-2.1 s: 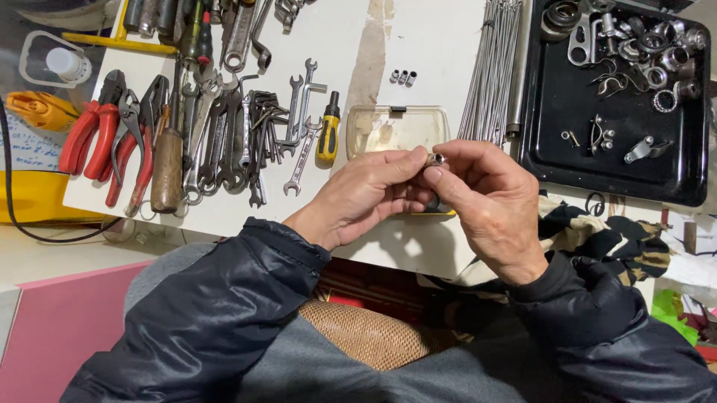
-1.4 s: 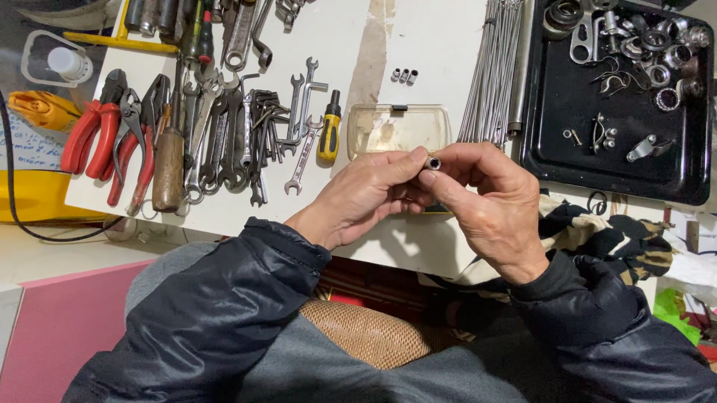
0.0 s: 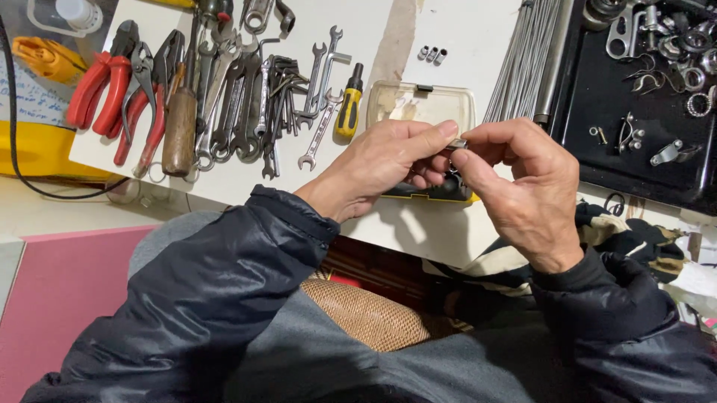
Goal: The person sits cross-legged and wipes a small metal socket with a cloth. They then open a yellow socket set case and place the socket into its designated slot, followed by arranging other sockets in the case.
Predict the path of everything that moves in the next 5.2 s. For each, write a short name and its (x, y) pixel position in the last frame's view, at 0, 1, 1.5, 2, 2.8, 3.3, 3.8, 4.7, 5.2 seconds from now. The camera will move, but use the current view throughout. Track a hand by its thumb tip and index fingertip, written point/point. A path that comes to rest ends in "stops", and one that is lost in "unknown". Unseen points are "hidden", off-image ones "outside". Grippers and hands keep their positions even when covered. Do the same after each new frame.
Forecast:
small chrome socket: (457, 143) (401, 161) hidden hidden hidden hidden hidden (402, 160) (402, 160)
left hand: (456, 122)/(455, 158) (361, 166)/(363, 169) (361, 167)/(365, 172) (363, 168)/(368, 173) (363, 167)/(367, 175) (361, 170)/(365, 178) (361, 165)/(366, 175) (364, 169)/(368, 175) (356, 195)/(370, 182)
right hand: (454, 151)/(464, 133) (406, 166)/(402, 158) (407, 163)/(403, 163) (407, 161)/(409, 163) (399, 163)/(403, 163) (402, 151)/(405, 162) (406, 161)/(413, 166) (452, 76)/(454, 65) (442, 57)/(445, 48)

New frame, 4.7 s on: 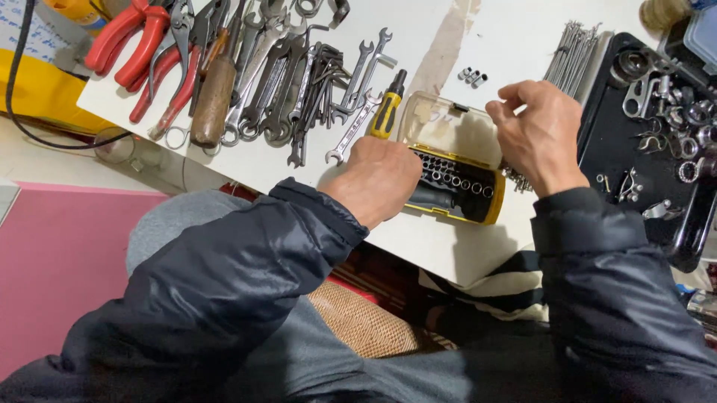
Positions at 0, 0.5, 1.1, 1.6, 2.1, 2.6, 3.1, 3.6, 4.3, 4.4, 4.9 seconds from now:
small chrome socket: (479, 81) (480, 77) (456, 90) (444, 93) hidden hidden hidden hidden hidden hidden hidden
left hand: (394, 175)/(396, 182) (384, 200)/(398, 189) (386, 194)/(398, 191) (385, 203)/(399, 191) (387, 200)/(401, 190) (387, 201)/(401, 193) (395, 181)/(397, 185) stops
right hand: (496, 103)/(500, 94) (486, 83)/(489, 75) (479, 86)/(491, 83) (458, 84)/(449, 85) (462, 86)/(454, 94) (459, 96)/(472, 99) (452, 163)/(453, 140) (426, 177)/(423, 173) (429, 176)/(422, 177) (433, 176)/(428, 174) (434, 179)/(428, 176)

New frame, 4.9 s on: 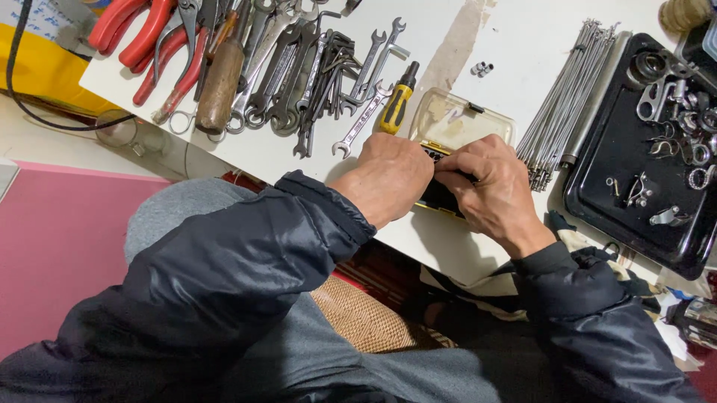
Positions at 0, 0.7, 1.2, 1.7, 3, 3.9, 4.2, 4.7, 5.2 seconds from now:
left hand: (403, 171)/(406, 181) (402, 170)/(402, 179) (400, 168)/(402, 177) (400, 168)/(403, 178) (393, 187)/(404, 188) (399, 171)/(398, 181) stops
right hand: (444, 175)/(437, 172) (439, 174)/(442, 171) (442, 175)/(441, 173) (439, 175)/(442, 172) (500, 73)/(502, 71) (429, 173)/(430, 168) (429, 168)/(431, 171) (435, 170)/(433, 171) (433, 172)/(430, 170)

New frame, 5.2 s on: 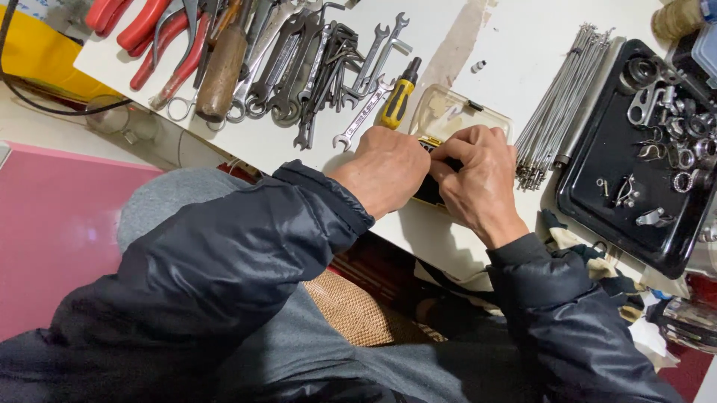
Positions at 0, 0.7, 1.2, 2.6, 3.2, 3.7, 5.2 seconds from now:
small chrome socket: (478, 66) (480, 65) (473, 79) hidden hidden hidden (424, 133)
yellow and black screwdriver handle: (400, 95) (400, 95) (400, 95) (400, 95) (400, 95) (400, 95) (413, 87)
left hand: (405, 163)/(401, 175) (386, 189)/(397, 185) (391, 171)/(395, 166) (402, 162)/(396, 170) (399, 164)/(396, 175) (398, 165)/(393, 175) (422, 117)/(395, 103)
right hand: (435, 167)/(432, 165) (485, 66)/(489, 52) (481, 78)/(480, 78) (433, 161)/(424, 167) (446, 145)/(445, 138) (498, 111)/(492, 103) (583, 227)/(580, 216)

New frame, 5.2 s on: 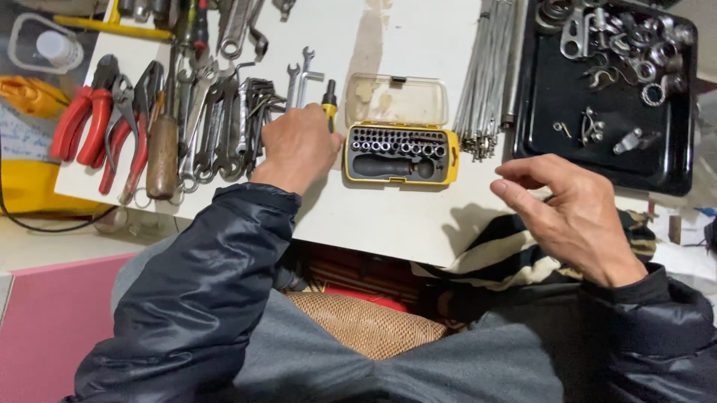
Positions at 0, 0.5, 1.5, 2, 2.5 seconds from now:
yellow and black screwdriver handle: (329, 113) (338, 128) (401, 170) (402, 170) (395, 171)
left hand: (342, 136)/(316, 133) (339, 150)/(327, 143) (378, 164)/(370, 168) (384, 173)/(376, 161) (368, 124)/(354, 123)
right hand: (499, 187)/(497, 177) (509, 193)/(511, 184) (487, 213)/(493, 191) (482, 224)/(487, 194) (483, 224)/(488, 197)

